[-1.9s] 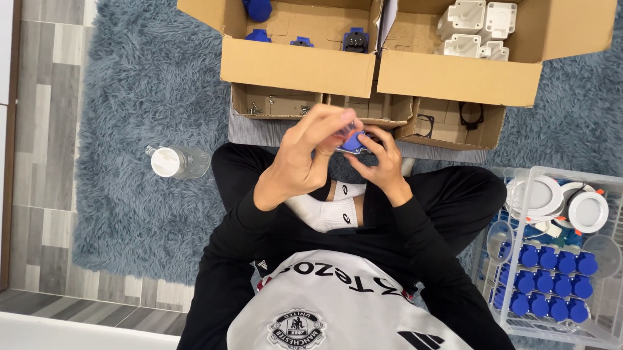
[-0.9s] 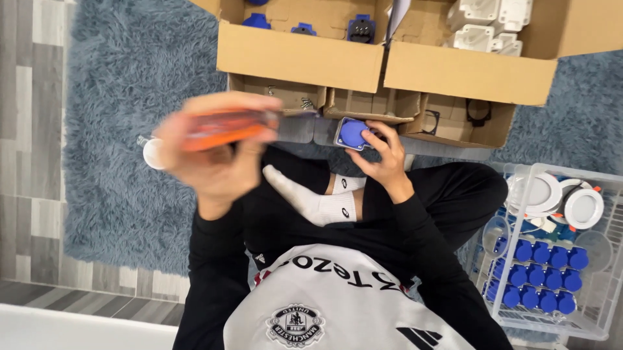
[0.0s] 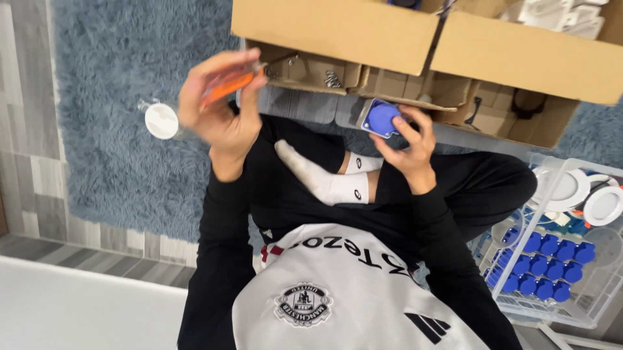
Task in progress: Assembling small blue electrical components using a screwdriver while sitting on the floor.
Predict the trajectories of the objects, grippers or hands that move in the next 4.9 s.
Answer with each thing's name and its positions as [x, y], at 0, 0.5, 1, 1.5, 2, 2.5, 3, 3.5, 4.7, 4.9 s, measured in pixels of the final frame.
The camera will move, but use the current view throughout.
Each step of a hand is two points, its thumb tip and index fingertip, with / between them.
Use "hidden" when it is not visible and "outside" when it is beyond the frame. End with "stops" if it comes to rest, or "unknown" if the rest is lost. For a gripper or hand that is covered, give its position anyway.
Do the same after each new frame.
orange-handled screwdriver: [245, 76] [271, 185] [304, 195] [308, 192] [307, 185] [263, 159] hidden hidden [415, 111] [416, 122]
blue-capped socket with white base: [380, 119] [380, 103] [380, 103] [380, 103] [380, 103] [379, 101] [379, 111] stops
small metal screw: hidden [384, 159] [378, 180] [386, 186] [387, 183] hidden hidden hidden hidden hidden
left hand: [263, 74]/[219, 58] [291, 180]/[181, 207] [313, 197]/[231, 178] [310, 191]/[231, 170] [311, 179]/[232, 159] [276, 151]/[168, 140] unknown
right hand: [375, 131]/[396, 117] [386, 159]/[399, 134] [383, 164]/[383, 157] [387, 170]/[393, 165] [390, 166]/[397, 163] [367, 147]/[374, 137] [351, 133]/[357, 127] [359, 134]/[364, 138] [364, 132]/[370, 136] [364, 132]/[370, 138]

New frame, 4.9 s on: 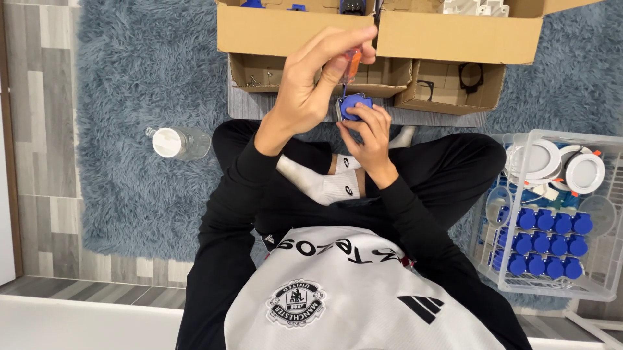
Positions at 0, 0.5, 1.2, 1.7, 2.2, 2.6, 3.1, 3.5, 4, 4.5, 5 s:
left hand: [354, 59]/[372, 35] [357, 63]/[373, 34] [360, 67]/[377, 37] [365, 74]/[378, 42] [375, 83]/[379, 46] [371, 81]/[378, 43] [375, 79]/[379, 40] [375, 80]/[377, 37] [367, 73]/[374, 38] [360, 68]/[373, 37] [357, 65]/[372, 32]

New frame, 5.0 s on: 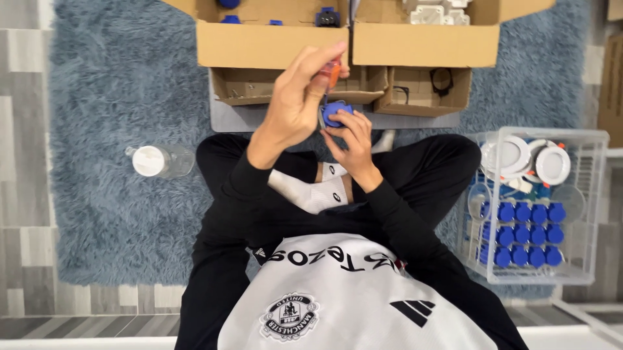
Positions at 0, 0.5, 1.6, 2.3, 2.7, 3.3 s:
orange-handled screwdriver: [331, 78] [285, 96] [307, 164] [316, 157] stops
blue-capped socket with white base: [337, 114] [344, 116] [546, 245] [511, 267] [499, 281] [499, 281]
left hand: [332, 76]/[344, 45] [319, 99]/[293, 55] [346, 177]/[359, 172] [345, 163]/[358, 146] [239, 18]/[208, 17] [277, 33]/[283, 13]
right hand: [323, 132]/[329, 133] [332, 136]/[338, 136] [538, 257]/[581, 252] [504, 268]/[506, 253] [484, 209]/[492, 199] [435, 136]/[438, 121]

